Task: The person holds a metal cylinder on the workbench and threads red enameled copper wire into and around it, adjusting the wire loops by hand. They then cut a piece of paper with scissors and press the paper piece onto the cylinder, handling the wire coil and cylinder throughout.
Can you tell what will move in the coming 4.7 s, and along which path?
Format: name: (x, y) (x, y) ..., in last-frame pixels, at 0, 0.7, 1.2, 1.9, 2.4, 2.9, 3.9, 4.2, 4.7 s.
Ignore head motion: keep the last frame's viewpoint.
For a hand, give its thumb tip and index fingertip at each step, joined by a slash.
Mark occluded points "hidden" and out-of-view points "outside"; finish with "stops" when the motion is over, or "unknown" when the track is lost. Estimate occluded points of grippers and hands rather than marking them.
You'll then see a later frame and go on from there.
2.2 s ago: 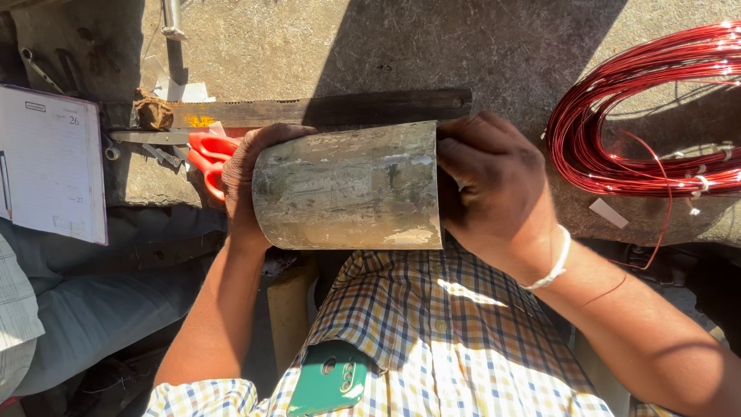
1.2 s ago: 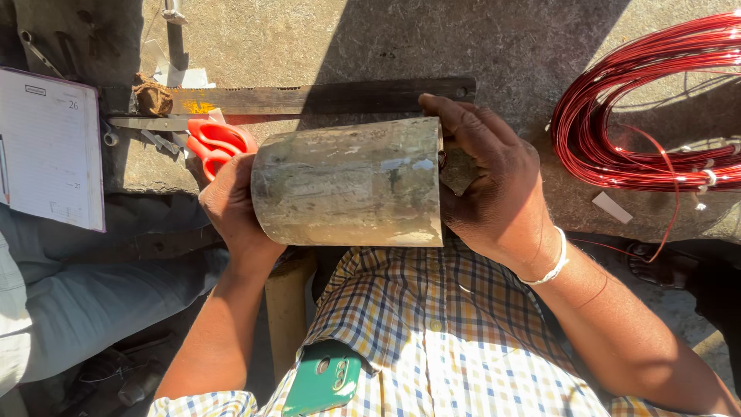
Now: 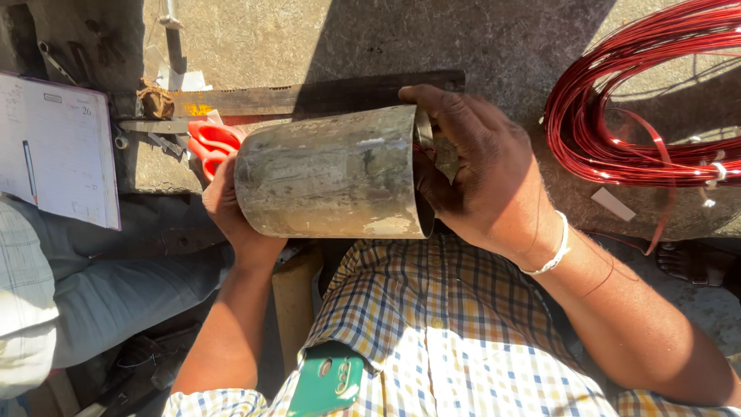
metal cylinder (motor stator with red windings): (333, 174) (328, 179) (337, 177) (333, 185) (335, 184) (342, 190) (465, 137) (449, 143) (460, 65)
left hand: (258, 166)/(264, 152) (268, 184)/(248, 148) (253, 172)/(263, 141) (254, 182)/(265, 146) (245, 173)/(259, 143) (267, 149)/(254, 150) (381, 128)/(363, 84) (388, 118)/(364, 66) (378, 157)/(355, 108)
right hand: (420, 155)/(411, 90) (408, 171)/(406, 143) (419, 149)/(438, 96) (429, 157)/(395, 112) (417, 156)/(398, 111) (411, 163)/(400, 118) (601, 18)/outside (609, 158)/(614, 44) outside

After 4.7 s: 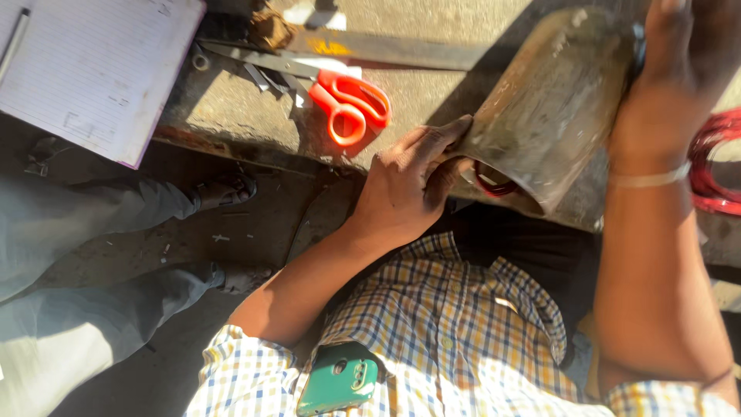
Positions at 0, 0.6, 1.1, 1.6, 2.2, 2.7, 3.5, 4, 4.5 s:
metal cylinder (motor stator with red windings): (551, 107) (548, 105) (543, 115) (549, 131) (496, 112) (446, 134) (553, 99) (562, 116) (543, 115)
left hand: (466, 164)/(468, 113) (469, 197)/(465, 157) (462, 191)/(468, 156) (463, 177)/(483, 137) (436, 176)/(421, 139) (409, 206)/(394, 150) (483, 173)/(492, 168) (516, 154)/(502, 147) (503, 98)/(499, 104)
right hand: (668, 11)/(670, 15) (667, 67)/(677, 36) (670, 184)/(655, 151) (607, 234)/(585, 237) (567, 228)/(580, 211) (551, 255)/(565, 236) (554, 247)/(564, 236) (527, 164)/(525, 154) (536, 150)/(526, 143)

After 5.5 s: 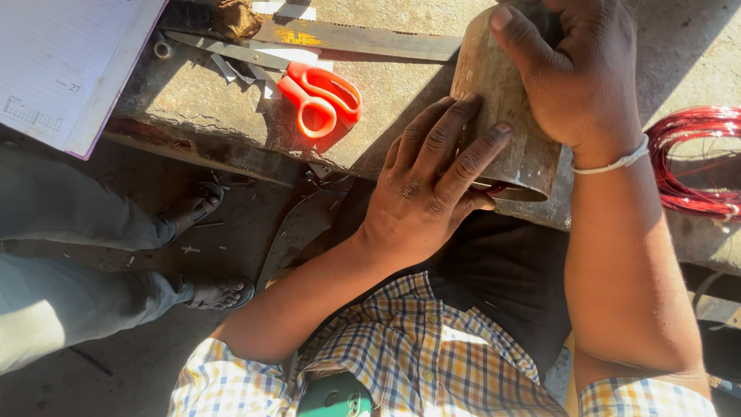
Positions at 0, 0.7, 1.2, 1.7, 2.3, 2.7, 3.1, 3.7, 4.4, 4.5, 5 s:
metal cylinder (motor stator with red windings): (507, 102) (503, 97) (515, 93) (515, 111) (503, 115) (506, 119) (503, 116) (498, 112) (498, 114) (498, 115) (499, 109)
left hand: (493, 205)/(500, 135) (482, 174)/(468, 118) (464, 176)/(477, 150) (456, 147)/(453, 139) (464, 147)/(462, 131) (475, 135)/(444, 113) (471, 125)/(443, 111) (461, 124)/(445, 91) (463, 152)/(469, 135) (466, 150)/(431, 105) (495, 127)/(451, 61)
right hand: (513, 32)/(520, 16) (515, 24)/outside (511, 209)/(540, 170) (489, 173)/(500, 153) (507, 161)/(501, 153) (509, 166)/(554, 169) (501, 142)/(529, 110) (501, 147)/(554, 117) (500, 162)/(507, 151) (506, 161)/(555, 142) (511, 146)/(560, 109)

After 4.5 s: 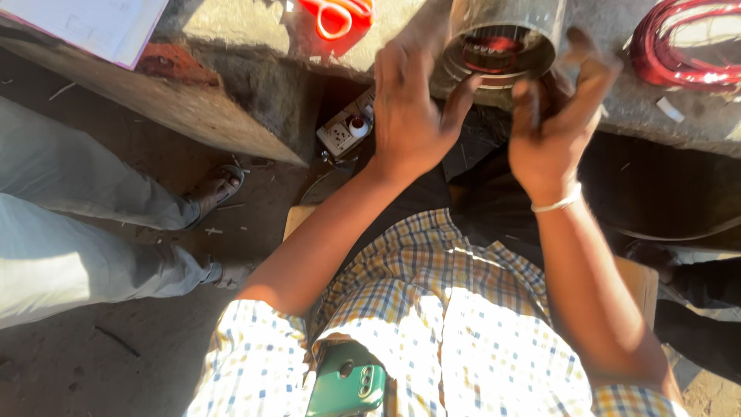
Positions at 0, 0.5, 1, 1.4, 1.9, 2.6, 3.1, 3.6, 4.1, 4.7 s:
metal cylinder (motor stator with red windings): (504, 31) (504, 33) (506, 32) (506, 30) (500, 12) (505, 40) (514, 29) (518, 39) (506, 31) (505, 31)
left hand: (476, 77)/(439, 35) (502, 55)/outside (502, 48)/outside (487, 51)/outside (472, 81)/(474, 39) (462, 85)/(475, 52) (463, 56)/(467, 45) (471, 46)/(470, 39) (482, 54)/(447, 5) (469, 49)/(450, 17)
right hand: (515, 76)/(561, 44) (519, 68)/(564, 19) (515, 68)/(558, 17) (506, 70)/(566, 15) (494, 78)/(512, 60) (490, 80)/(494, 69) (490, 78)/(504, 64) (497, 80)/(509, 67) (516, 63)/(570, 59) (501, 59)/(558, 9)

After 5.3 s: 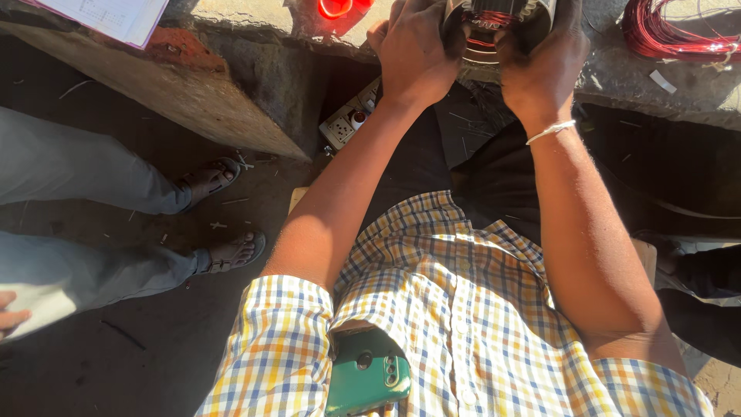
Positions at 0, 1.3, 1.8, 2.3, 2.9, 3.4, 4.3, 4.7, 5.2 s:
metal cylinder (motor stator with red windings): (500, 16) (500, 11) (502, 19) (501, 12) outside outside outside outside outside
left hand: (462, 28)/(450, 21) (471, 53)/(469, 44) (465, 36)/(464, 44) (460, 53)/(468, 36) (489, 37)/outside (471, 22)/outside (468, 25)/outside (470, 18)/outside (475, 16)/outside
right hand: (509, 38)/outside (508, 59)/(502, 43) (505, 44)/(489, 45) (505, 58)/(495, 51) (478, 59)/(518, 32) (487, 38)/(518, 26) (492, 38)/(515, 16) (510, 27)/(528, 24) (516, 17)/outside

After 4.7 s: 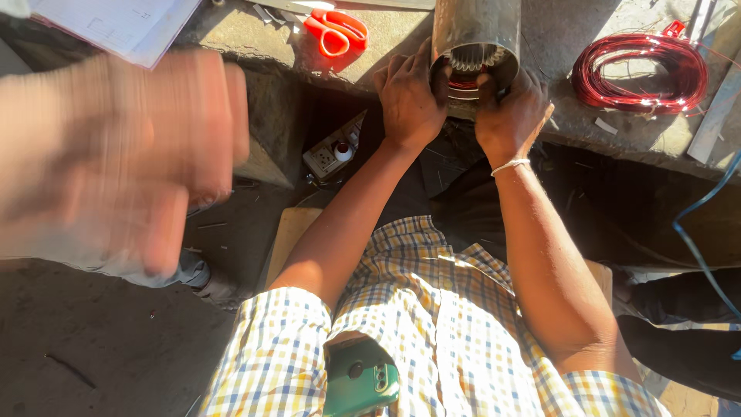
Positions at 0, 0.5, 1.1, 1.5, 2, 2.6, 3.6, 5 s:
metal cylinder (motor stator with red windings): (476, 38) (484, 37) (477, 42) (450, 59) (453, 67) (459, 49) (461, 52) (456, 47)
left hand: (446, 65)/(429, 28) (450, 64)/(432, 33) (418, 107)/(431, 90) (434, 120)/(438, 108) (443, 114)/(448, 101) (454, 98)/(460, 83) (432, 97)/(418, 54) (430, 72)/(422, 54)
right hand: (480, 75)/(495, 74) (486, 67)/(509, 49) outside outside (427, 14)/(438, 1) outside outside outside

